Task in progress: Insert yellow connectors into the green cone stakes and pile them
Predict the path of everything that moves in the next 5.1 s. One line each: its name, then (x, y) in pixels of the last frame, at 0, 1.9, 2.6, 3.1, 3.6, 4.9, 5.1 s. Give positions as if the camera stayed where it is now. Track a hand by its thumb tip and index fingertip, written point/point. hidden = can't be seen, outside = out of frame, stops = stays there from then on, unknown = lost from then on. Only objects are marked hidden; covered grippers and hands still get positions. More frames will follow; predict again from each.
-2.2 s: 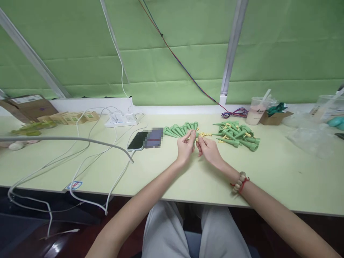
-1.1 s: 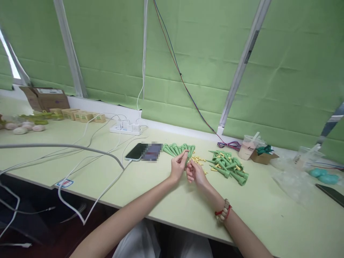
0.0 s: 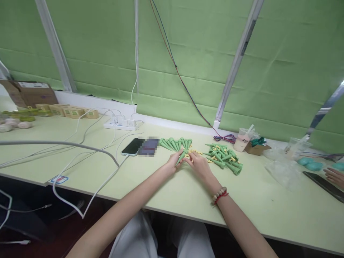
yellow connector: hidden hidden (194, 157) (196, 159) (190, 152) (187, 154) (187, 152)
left hand: (186, 147)/(183, 155) (183, 142)/(187, 150) (183, 146)/(188, 152) (184, 146)/(188, 153) (178, 141)/(181, 152) (183, 144)/(185, 150) (182, 143)/(184, 149)
right hand: (185, 157)/(187, 158) (204, 156)/(202, 155) (196, 160)/(194, 156) (197, 158)/(195, 157) (191, 152)/(190, 150) (188, 152)/(185, 159) (187, 153)/(186, 153)

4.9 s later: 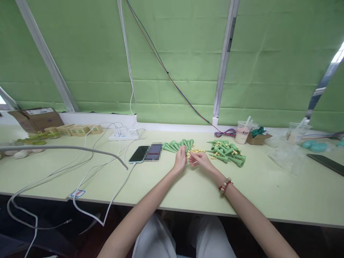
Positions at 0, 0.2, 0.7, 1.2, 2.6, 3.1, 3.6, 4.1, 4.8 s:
green cone stake: (186, 155) (184, 153) (185, 154) (186, 154) (187, 157) (185, 153) (187, 156) (213, 147) (226, 147)
left hand: (184, 145)/(187, 150) (183, 144)/(186, 150) (185, 146)/(187, 150) (185, 146)/(188, 151) (185, 145)/(188, 156) (184, 145)/(187, 149) (184, 145)/(189, 151) (185, 150)/(184, 146) (179, 155)/(176, 152)
right hand: (190, 152)/(189, 159) (189, 153)/(189, 153) (188, 155)/(188, 159) (189, 154)/(190, 159) (191, 152)/(191, 157) (188, 152)/(192, 160) (187, 153)/(189, 155) (209, 143)/(210, 146) (224, 147)/(227, 142)

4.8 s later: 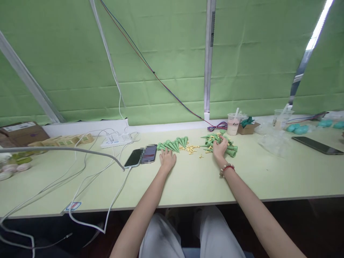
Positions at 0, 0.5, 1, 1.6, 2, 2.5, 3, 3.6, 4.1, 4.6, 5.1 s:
green cone stake: hidden hidden hidden (179, 156) (186, 156) (184, 155) (186, 153) (185, 153) (180, 150) (187, 152) (178, 154)
left hand: (174, 154)/(171, 151) (180, 154)/(181, 153) (169, 156)/(172, 152) (176, 158)/(178, 151) (180, 157)/(183, 153) (184, 157)/(182, 153) (184, 149)/(180, 146) (183, 148)/(183, 143) (179, 148)/(179, 143) (184, 151)/(181, 141) (181, 144)/(182, 144)
right hand: (217, 141)/(219, 136) (214, 142)/(213, 136) (193, 157)/(189, 151) (195, 155)/(191, 152) (195, 155)/(192, 151) (194, 154)/(192, 153) (195, 151)/(193, 149) (196, 153)/(193, 151) (194, 151)/(192, 149) (194, 148)/(193, 147) (195, 143)/(193, 143)

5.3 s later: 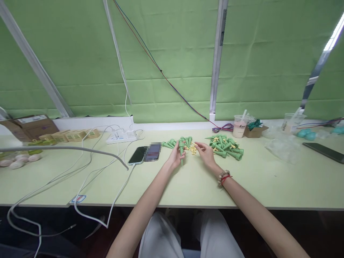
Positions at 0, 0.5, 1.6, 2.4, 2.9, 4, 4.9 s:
green cone stake: (181, 150) (183, 151) (185, 149) (183, 155) (187, 153) stops
yellow connector: (195, 145) (187, 150) (188, 151) (186, 156) (189, 154) stops
left hand: (179, 140)/(186, 142) (184, 141)/(187, 141) (187, 143)/(188, 143) (184, 145)/(183, 153) (187, 147)/(190, 151) (185, 145)/(188, 151) (184, 145)/(187, 153)
right hand: (196, 145)/(194, 143) (189, 150)/(187, 150) (188, 151)/(188, 153) (188, 156)/(185, 157) (191, 154)/(192, 160) (190, 155)/(192, 160) (188, 157)/(189, 157)

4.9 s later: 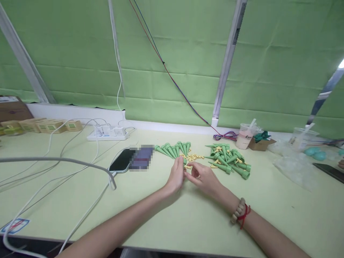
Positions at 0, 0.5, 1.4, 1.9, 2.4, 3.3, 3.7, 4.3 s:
green cone stake: (184, 165) (186, 165) (189, 165) (188, 164) (188, 164) (189, 165) (188, 166) (191, 168)
yellow connector: (188, 168) (190, 174) (192, 169) (192, 171) (192, 170) (191, 169) (191, 171) (192, 173)
right hand: (187, 172)/(187, 171) (189, 167)/(194, 183) (192, 171)/(193, 179) (191, 167)/(197, 182) (192, 172)/(193, 177) (192, 170)/(195, 183) (189, 170)/(194, 185) (191, 169)/(198, 181)

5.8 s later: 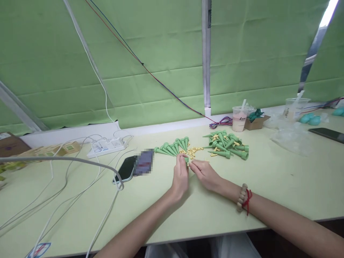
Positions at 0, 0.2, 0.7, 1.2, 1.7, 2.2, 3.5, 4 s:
green cone stake: (187, 161) (188, 164) (188, 163) (188, 160) (182, 166) (184, 166) (179, 165) (181, 165)
yellow connector: (189, 165) (191, 168) (189, 166) (189, 165) (186, 163) (188, 164) (182, 163) (184, 163)
left hand: (183, 158)/(189, 160) (184, 160)/(189, 160) (185, 157)/(190, 161) (185, 156)/(189, 158) (178, 155)/(184, 165) (181, 154)/(186, 164) (176, 155)/(180, 163) (178, 154)/(181, 162)
right hand: (189, 163)/(196, 173) (186, 165)/(197, 172) (189, 166)/(195, 175) (189, 159)/(192, 176) (202, 156)/(199, 151) (194, 165)/(187, 157) (194, 164)/(186, 161) (192, 161)/(190, 157)

